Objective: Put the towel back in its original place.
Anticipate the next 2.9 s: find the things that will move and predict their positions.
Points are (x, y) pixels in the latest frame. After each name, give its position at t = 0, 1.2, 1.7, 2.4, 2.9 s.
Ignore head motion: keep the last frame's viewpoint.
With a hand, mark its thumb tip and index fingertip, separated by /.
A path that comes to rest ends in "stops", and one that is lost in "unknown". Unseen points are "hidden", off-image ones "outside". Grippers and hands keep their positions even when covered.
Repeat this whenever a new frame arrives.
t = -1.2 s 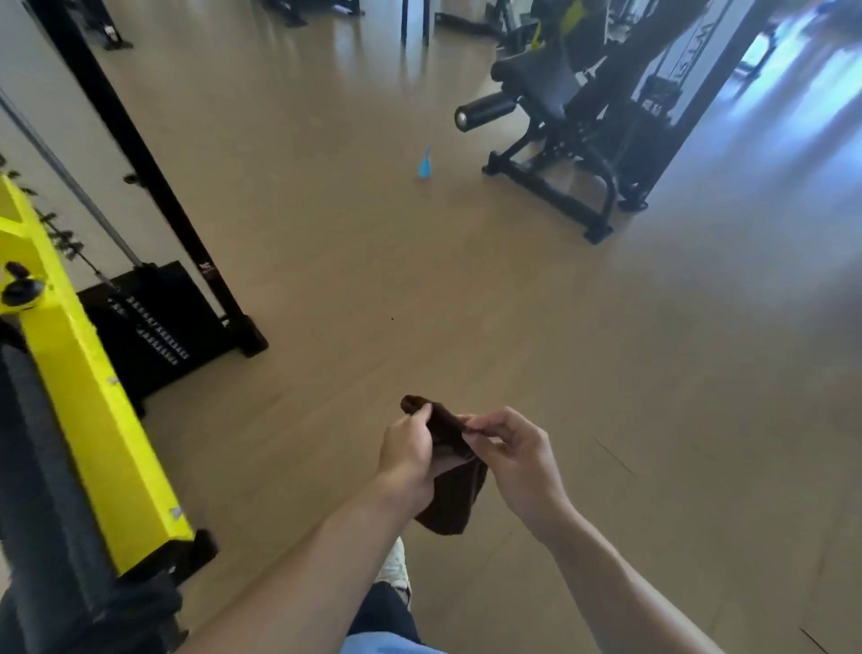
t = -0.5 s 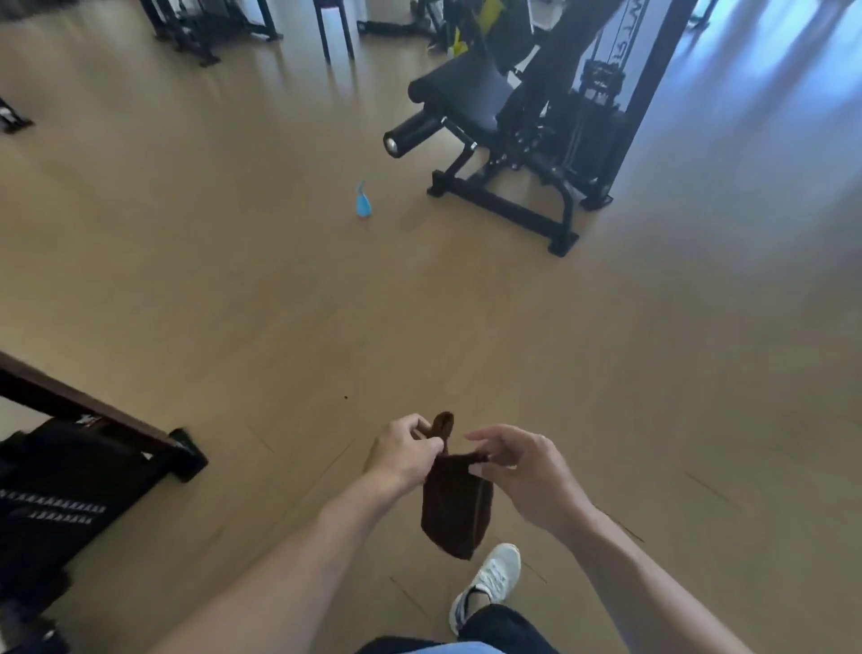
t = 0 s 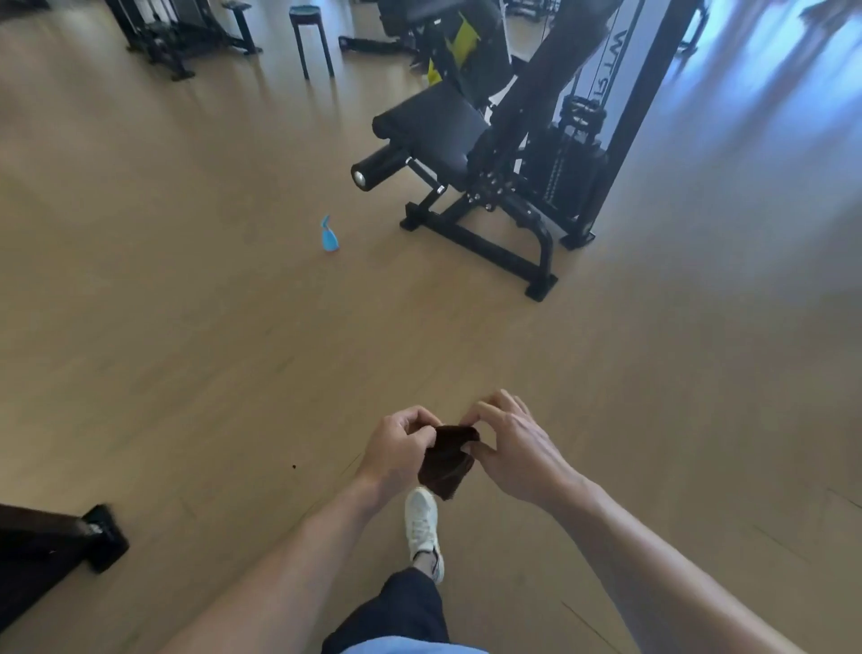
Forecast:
dark brown towel: (448, 457) (573, 155) (570, 162) (584, 177) (548, 190)
left hand: (429, 439)/(440, 442) (555, 169)/(559, 172) (545, 167)/(535, 169) (565, 181)/(563, 186) (535, 199)/(541, 196)
right hand: (468, 443)/(459, 429) (606, 146)/(601, 144) (603, 153)/(602, 159) (609, 171)/(606, 172) (568, 187)/(560, 186)

